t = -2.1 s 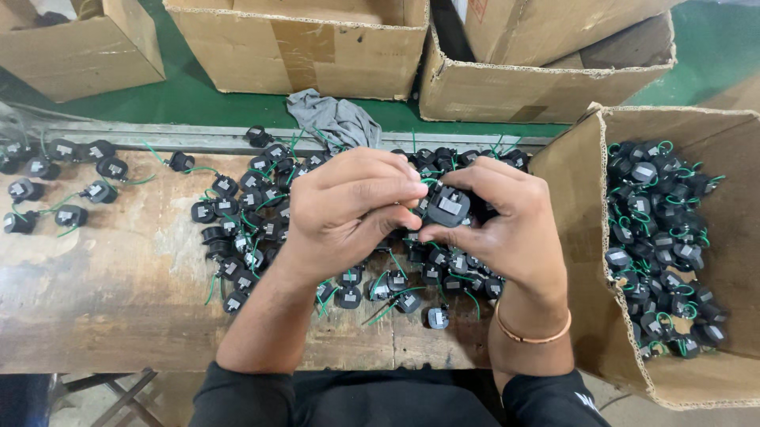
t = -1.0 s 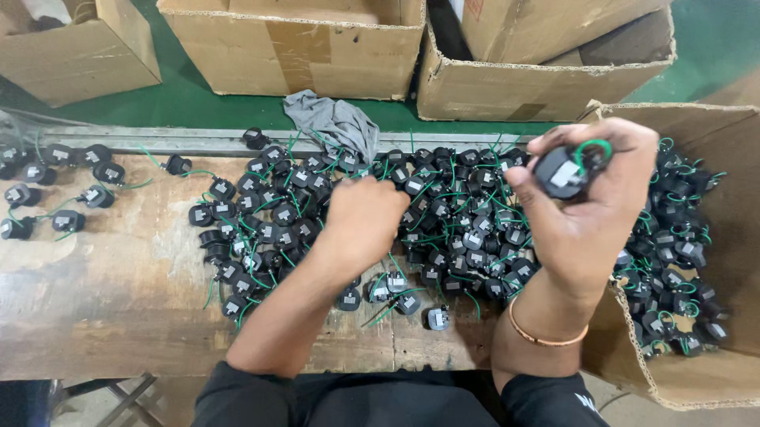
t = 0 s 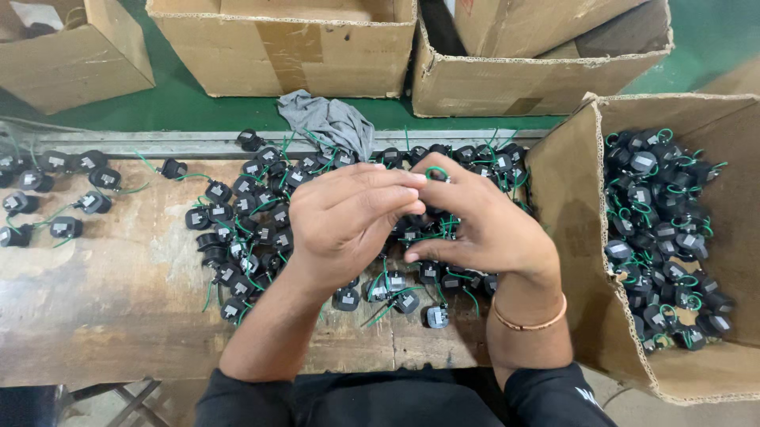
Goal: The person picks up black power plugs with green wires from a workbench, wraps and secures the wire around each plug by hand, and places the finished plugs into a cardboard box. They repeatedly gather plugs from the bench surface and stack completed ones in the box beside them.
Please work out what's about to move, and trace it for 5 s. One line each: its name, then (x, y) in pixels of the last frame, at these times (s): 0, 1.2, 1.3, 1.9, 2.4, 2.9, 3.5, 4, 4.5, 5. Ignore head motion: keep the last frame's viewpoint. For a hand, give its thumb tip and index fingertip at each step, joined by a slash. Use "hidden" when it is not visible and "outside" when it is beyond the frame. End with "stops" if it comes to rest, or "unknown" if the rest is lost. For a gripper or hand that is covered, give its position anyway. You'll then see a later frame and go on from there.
black plug with green wire: hidden (464, 174) (483, 163) (521, 164) (578, 167) hidden hidden hidden hidden hidden
black plug with green wire: hidden (425, 221) (436, 203) (546, 199) (614, 213) (441, 221) (448, 204) (487, 197) (472, 226) (445, 224)
black plug with green wire: hidden hidden hidden hidden hidden (402, 212) (411, 192) (456, 170) (437, 208) (403, 226)
black plug with green wire: hidden hidden hidden hidden hidden (379, 219) (376, 229) (409, 194) (399, 212) (378, 252)
left hand: (413, 198)/(410, 189) (386, 195)/(388, 180) (404, 203)/(393, 185) (368, 191)/(356, 172) (345, 193)/(348, 191) (373, 185)/(387, 169) (354, 176)/(355, 169) (386, 201)/(384, 186) (412, 211)/(391, 174) (371, 207)/(376, 190)
right hand: (407, 261)/(400, 189) (413, 248)/(410, 192) (417, 227)/(421, 175) (475, 205)/(532, 176) (544, 196)/(597, 185) (398, 256)/(380, 169) (400, 229)/(386, 191) (429, 201)/(433, 168) (414, 235)/(416, 201) (399, 259)/(385, 227)

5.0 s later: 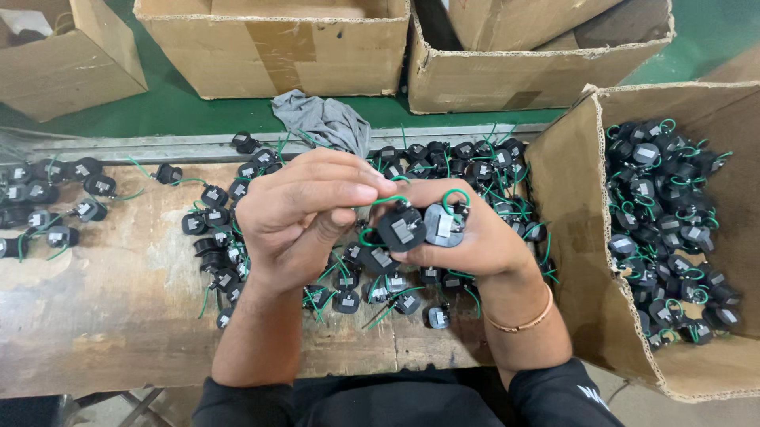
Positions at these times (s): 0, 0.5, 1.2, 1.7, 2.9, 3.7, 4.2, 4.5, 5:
black plug with green wire: (444, 224) (430, 233) (739, 114) hidden hidden hidden hidden hidden hidden
black plug with green wire: hidden hidden hidden hidden (403, 215) (497, 167) (444, 192) hidden hidden
black plug with green wire: hidden hidden hidden hidden hidden hidden (365, 207) (386, 210) (409, 196)
left hand: (368, 210)/(372, 192) (412, 210)/(370, 199) (356, 192)/(355, 184) (340, 167)/(349, 165) (398, 201)/(366, 186) (341, 195)/(339, 178) (360, 193)/(357, 177) (391, 177)/(387, 164) (409, 195)/(396, 185)
right hand: (398, 261)/(384, 228) (398, 244)/(392, 202) outside/(754, 113) outside (397, 222)/(394, 191) (471, 179)/(474, 137) (422, 221)/(407, 141) (391, 235)/(376, 187) (414, 214)/(405, 174)

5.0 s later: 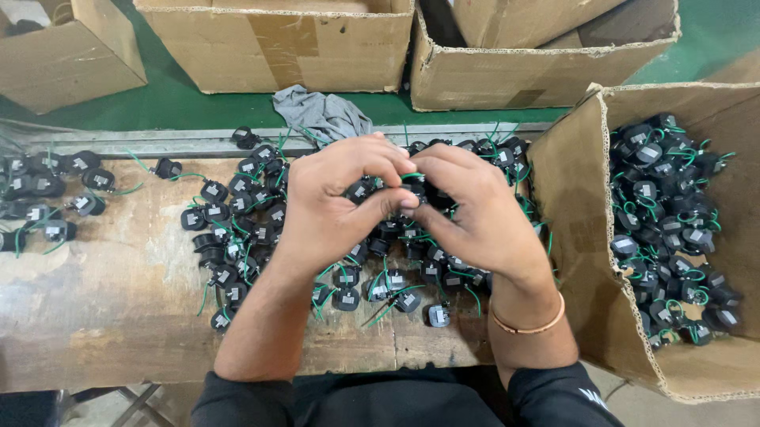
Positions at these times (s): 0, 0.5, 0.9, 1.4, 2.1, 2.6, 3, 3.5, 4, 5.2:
black plug with green wire: (411, 193) (472, 168) (494, 166) (496, 164) (510, 170) (471, 188) (461, 181) (449, 172) (543, 172) hidden
black plug with green wire: hidden hidden hidden hidden hidden (395, 219) (412, 223) (425, 220) (566, 211) (462, 229)
left hand: (412, 193)/(398, 182) (339, 154)/(322, 120) (317, 156)/(314, 148) (352, 192)/(359, 187) (371, 220)/(384, 199) (371, 207)/(383, 204) (394, 201)/(406, 194) (413, 214)/(385, 195) (388, 187)/(374, 170) (410, 197)/(404, 187)
right hand: (415, 212)/(407, 171) (447, 189)/(451, 145) (467, 187)/(479, 137) (468, 186)/(485, 121) (483, 178)/(471, 153) (431, 232)/(430, 159) (395, 255)/(389, 197) (412, 226)/(417, 194) (484, 199)/(543, 192) (420, 251)/(420, 181)

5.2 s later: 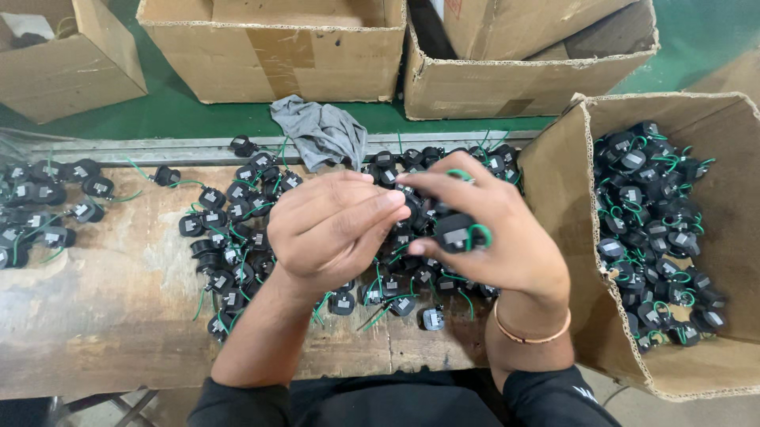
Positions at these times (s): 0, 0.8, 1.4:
black plug with green wire: (454, 232) (439, 227) (585, 216)
black plug with green wire: (407, 211) (404, 220) (549, 178)
left hand: (403, 202)/(396, 192) (416, 208)/(384, 192) (376, 196)/(372, 163)
right hand: (413, 254)/(412, 187) (417, 239)/(402, 190) (501, 191)/(536, 150)

